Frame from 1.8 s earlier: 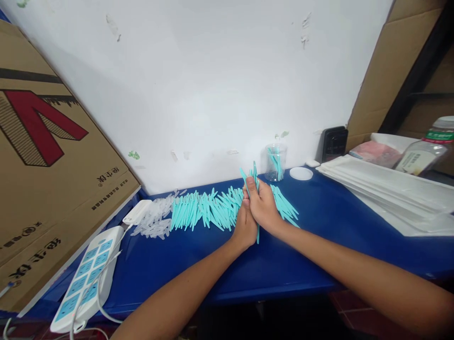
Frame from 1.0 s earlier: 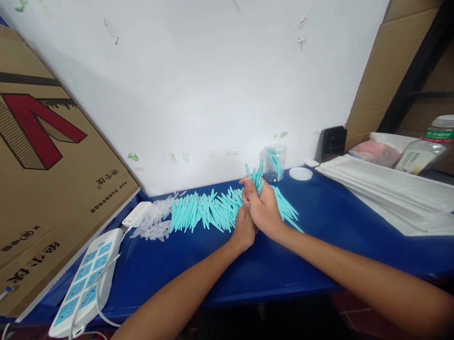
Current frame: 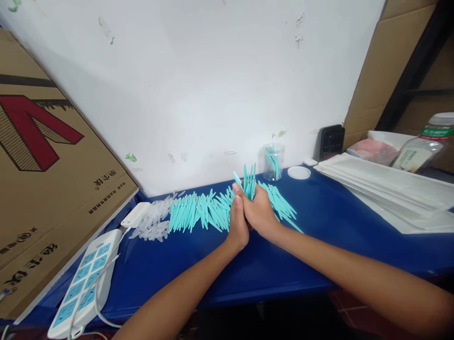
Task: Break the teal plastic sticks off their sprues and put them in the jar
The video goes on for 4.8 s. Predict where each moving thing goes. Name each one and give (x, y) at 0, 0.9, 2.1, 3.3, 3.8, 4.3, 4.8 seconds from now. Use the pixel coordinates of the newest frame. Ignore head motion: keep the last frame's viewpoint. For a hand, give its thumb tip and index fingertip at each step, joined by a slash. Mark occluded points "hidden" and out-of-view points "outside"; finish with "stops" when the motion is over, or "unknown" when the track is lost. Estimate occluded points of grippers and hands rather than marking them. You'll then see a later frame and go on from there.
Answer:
bunch of teal plastic sticks: (249, 185) (249, 184) (266, 167) (261, 180) (257, 185) (257, 191) (259, 191)
handful of clear plastic caps: hidden hidden (158, 203) (165, 201) (216, 196) (218, 205) (215, 202)
teal plastic stick: hidden hidden hidden (250, 186) (245, 192) (242, 202) (241, 200)
left hand: (237, 194)/(251, 189) (229, 193)/(252, 201) (172, 186)/(168, 184) (174, 185)/(170, 188) (225, 190)/(221, 203) (228, 200)/(227, 208) (225, 194)/(226, 204)
right hand: (234, 185)/(237, 193) (237, 186)/(237, 182) (261, 174)/(265, 173) (252, 187)/(262, 196) (250, 194)/(257, 203) (248, 200)/(258, 210) (249, 201)/(250, 202)

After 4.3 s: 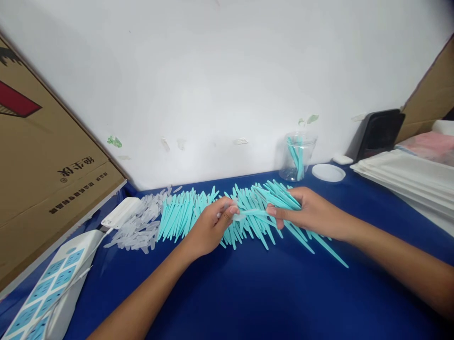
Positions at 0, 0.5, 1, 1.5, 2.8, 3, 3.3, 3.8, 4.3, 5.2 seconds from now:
teal plastic stick: (258, 213) (257, 210) (258, 213) (257, 209) (260, 220) (258, 215) (262, 218) (263, 231) (271, 244) (273, 247)
left hand: (238, 208)/(235, 219) (234, 200)/(233, 213) (234, 201)/(234, 212) (232, 198)/(232, 210) (244, 208)/(241, 222) (239, 203)/(243, 215) (238, 204)/(245, 213) (237, 209)/(238, 221) (221, 209)/(237, 203) (228, 210)/(240, 206)
right hand: (268, 212)/(282, 227) (271, 214)/(269, 213) (271, 217)/(269, 213) (272, 215)/(270, 213) (264, 217)/(275, 227) (267, 209)/(274, 218) (271, 206)/(280, 222) (270, 217)/(271, 219) (275, 222)/(284, 220) (277, 226)/(286, 221)

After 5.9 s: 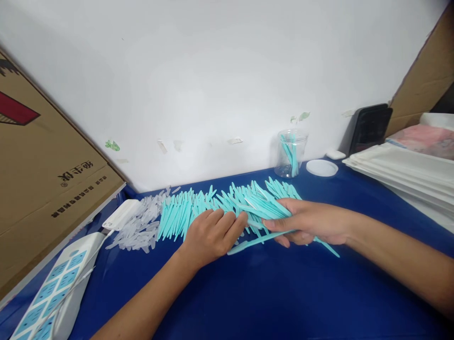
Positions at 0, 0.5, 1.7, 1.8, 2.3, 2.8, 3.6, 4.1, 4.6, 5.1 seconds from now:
bunch of teal plastic sticks: (268, 205) (271, 201) (272, 214) (272, 214) (271, 220) (268, 230) (271, 216) stops
handful of clear plastic caps: hidden (215, 208) (224, 224) (224, 224) (226, 228) (235, 239) (221, 226) (218, 224) (222, 215) (221, 218)
teal plastic stick: (258, 241) (259, 227) (267, 243) (267, 243) (266, 251) (264, 269) (267, 246) (266, 246) (266, 246) (264, 250)
left hand: (245, 221)/(246, 219) (228, 201)/(232, 210) (244, 232)/(244, 252) (243, 232)/(243, 251) (246, 236)/(245, 261) (257, 251)/(240, 279) (236, 212)/(237, 227) (229, 202)/(232, 212) (236, 205)/(232, 215) (239, 206)/(233, 216)
right hand: (268, 229)/(274, 227) (271, 220)/(274, 218) (277, 239)/(277, 233) (277, 238)/(277, 234) (275, 248)/(279, 242) (271, 258)/(278, 262) (275, 243)/(279, 235) (275, 243)/(280, 236) (272, 238)/(279, 234) (270, 242)/(280, 237)

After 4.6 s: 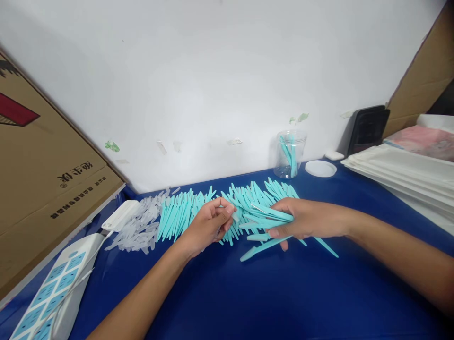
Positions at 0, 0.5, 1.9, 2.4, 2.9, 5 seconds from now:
bunch of teal plastic sticks: (270, 217) (268, 219) (268, 207) (274, 189) hidden (300, 121)
handful of clear plastic caps: (222, 216) (221, 219) (211, 227) (222, 216) stops
teal plastic stick: (265, 246) (264, 250) (257, 234) (256, 206) hidden hidden
left hand: (236, 206)/(231, 216) (238, 207)/(232, 217) (224, 196)/(223, 211) (236, 204)/(241, 214) (238, 207)/(243, 218) (237, 212)/(242, 224)
right hand: (272, 239)/(278, 235) (270, 243)/(279, 238) (263, 226)/(275, 230) (265, 199)/(269, 208) unknown

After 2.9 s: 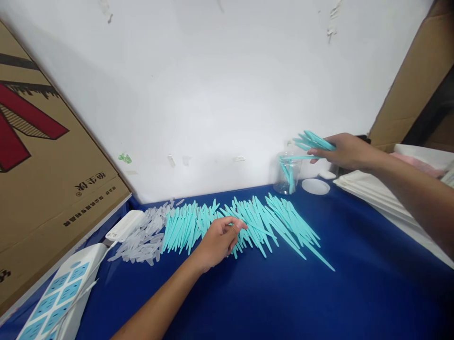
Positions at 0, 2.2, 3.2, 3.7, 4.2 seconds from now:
bunch of teal plastic sticks: hidden (298, 146) (283, 147) (258, 209) (262, 208)
handful of clear plastic caps: (230, 230) (230, 230) (222, 228) (221, 229) (221, 233)
left hand: (245, 220)/(249, 231) (245, 225)/(248, 236) (230, 211)/(235, 221) (230, 216)/(233, 210) (234, 211)/(237, 220)

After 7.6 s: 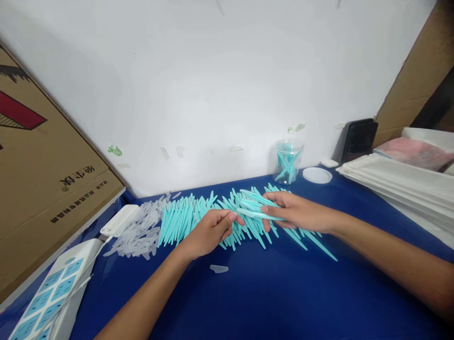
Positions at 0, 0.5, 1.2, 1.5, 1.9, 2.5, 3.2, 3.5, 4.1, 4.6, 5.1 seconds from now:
bunch of teal plastic sticks: (260, 203) (263, 208) (266, 208) (266, 209) (265, 213) (266, 210) (265, 211) (262, 217) (262, 204) stops
handful of clear plastic caps: (226, 222) (222, 222) (220, 223) (220, 222) (222, 224) (220, 222) (220, 222) (226, 227) (213, 220) (218, 216) (221, 216)
left hand: (238, 213)/(244, 229) (243, 222)/(239, 239) (241, 223)/(235, 239) (241, 226)/(235, 240) (242, 228)/(238, 242) (240, 222)/(236, 237) (240, 221)/(237, 237) (248, 229)/(230, 245) (222, 210)/(231, 207) (236, 209)/(236, 217) (234, 208)/(238, 207)
right hand: (260, 213)/(264, 215) (264, 224)/(267, 223) (267, 223)/(272, 222) (268, 224)/(274, 223) (268, 228)/(274, 225) (268, 226)/(276, 222) (267, 227)/(276, 223) (261, 231)/(270, 229) (260, 215)/(268, 216) (262, 217)/(266, 215) (264, 214)/(266, 219)

